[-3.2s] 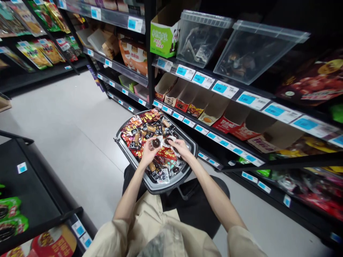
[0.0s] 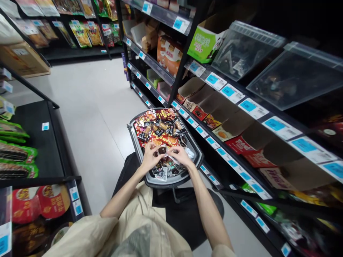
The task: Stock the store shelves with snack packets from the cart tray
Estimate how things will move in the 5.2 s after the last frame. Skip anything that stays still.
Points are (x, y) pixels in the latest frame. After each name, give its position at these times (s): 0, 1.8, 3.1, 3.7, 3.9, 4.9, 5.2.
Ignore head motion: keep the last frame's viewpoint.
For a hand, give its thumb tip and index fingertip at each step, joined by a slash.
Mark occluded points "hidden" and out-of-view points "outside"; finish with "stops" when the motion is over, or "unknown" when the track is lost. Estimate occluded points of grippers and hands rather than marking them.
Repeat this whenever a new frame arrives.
dark egg in clear and white packet: hidden (173, 155) (175, 150) (166, 148) (161, 152) (153, 153) (151, 152)
right hand: (166, 152)/(167, 154) (170, 151)/(168, 149) (171, 146)/(170, 145) (164, 152)/(166, 144) (157, 153)/(158, 148) (152, 154)/(155, 164) (151, 155)/(156, 156)

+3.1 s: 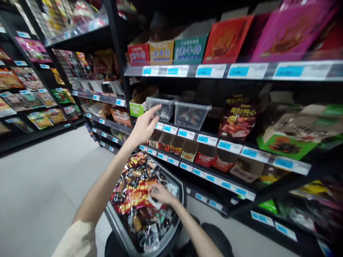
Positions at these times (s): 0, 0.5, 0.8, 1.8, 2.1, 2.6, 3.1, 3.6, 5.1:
dark egg in clear and white packet: (155, 197) (144, 201) (140, 209) (132, 217) (129, 216) (153, 148) hidden hidden hidden
left hand: (154, 114)/(154, 108) (136, 216)/(133, 206) (139, 221)/(139, 208) (126, 214)/(129, 204) (122, 215)/(128, 206) (129, 215)/(135, 209) (129, 215)/(135, 211) (131, 218)/(134, 222) (141, 253)/outside
right hand: (150, 194)/(148, 194) (143, 208)/(144, 195) (135, 215)/(138, 206) (130, 220)/(138, 232) (128, 221)/(136, 218) (155, 152)/(163, 154) (149, 117)/(153, 118) (162, 199)/(159, 194) (148, 202)/(152, 188)

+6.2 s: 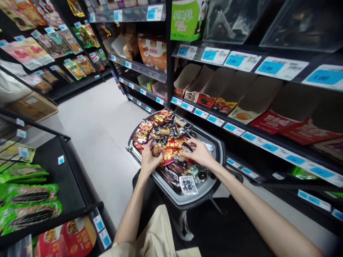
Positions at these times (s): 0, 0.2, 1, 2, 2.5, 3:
black packet with brown sausage snack: (156, 149) (161, 150) (152, 149) (162, 146) (162, 143) (160, 143)
black packet with brown sausage snack: (184, 151) (184, 152) (178, 152) (176, 148) (183, 148) hidden
left hand: (161, 153)/(154, 140) (163, 155)/(160, 143) (156, 149)/(152, 145) (161, 159)/(164, 155) (158, 157)/(161, 153) (156, 156)/(159, 151)
right hand: (180, 153)/(184, 146) (180, 149)/(180, 144) (179, 148)/(183, 140) (173, 156)/(175, 147) (172, 152)/(180, 152) unknown

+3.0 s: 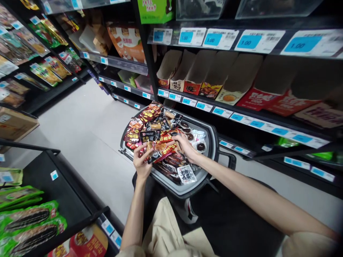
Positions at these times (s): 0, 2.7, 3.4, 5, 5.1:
left hand: (151, 154)/(152, 149) (155, 154)/(160, 154) stops

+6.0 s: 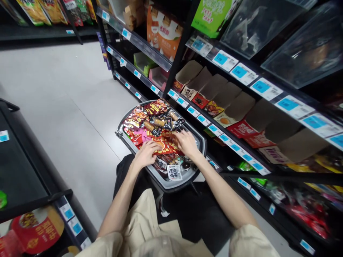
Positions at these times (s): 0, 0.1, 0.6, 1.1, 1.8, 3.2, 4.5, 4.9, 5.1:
red snack packets with yellow lettering: (159, 146) (161, 145) (155, 142) (156, 144) (160, 143) (168, 142) (155, 139) stops
red snack packet with yellow lettering: (175, 143) (175, 143) (175, 143) (175, 143) (175, 143) (175, 143) (170, 131) (161, 135) (163, 138)
left hand: (153, 154)/(163, 151) (153, 152)/(163, 150) (150, 144)/(156, 145) (152, 140)/(153, 141) (159, 151)/(156, 136) (164, 167)/(162, 137) (155, 144)/(153, 135) (155, 142)/(153, 136) (156, 144)/(153, 140)
right hand: (177, 138)/(172, 135) (179, 135)/(176, 133) (160, 149)/(161, 151) (161, 144)/(166, 148) (157, 154)/(163, 135) (160, 145)/(161, 139) (170, 136)/(172, 132) (162, 144)/(163, 138) (160, 147)/(163, 140)

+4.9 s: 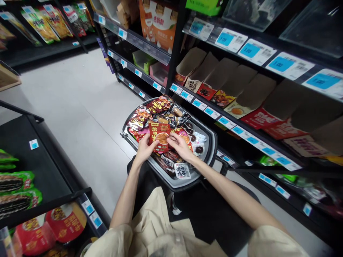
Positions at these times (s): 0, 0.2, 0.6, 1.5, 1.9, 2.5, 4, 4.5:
red snack packets with yellow lettering: (159, 137) (159, 137) (158, 136) (153, 135) (156, 136) (157, 135) (148, 134) (153, 135)
red snack packet with yellow lettering: (165, 133) (167, 137) (177, 126) (173, 138) (175, 139) hidden (179, 134) (173, 132)
left hand: (159, 141)/(156, 135) (160, 143)/(157, 139) (152, 137)/(151, 135) (150, 137)/(145, 134) (152, 137)/(147, 135) (152, 137)/(149, 134) (147, 136)/(143, 132) (148, 136)/(146, 133)
right hand: (165, 142)/(167, 136) (164, 146)/(167, 138) (176, 132)/(177, 128) (173, 144)/(172, 137) (183, 153)/(178, 134) unknown

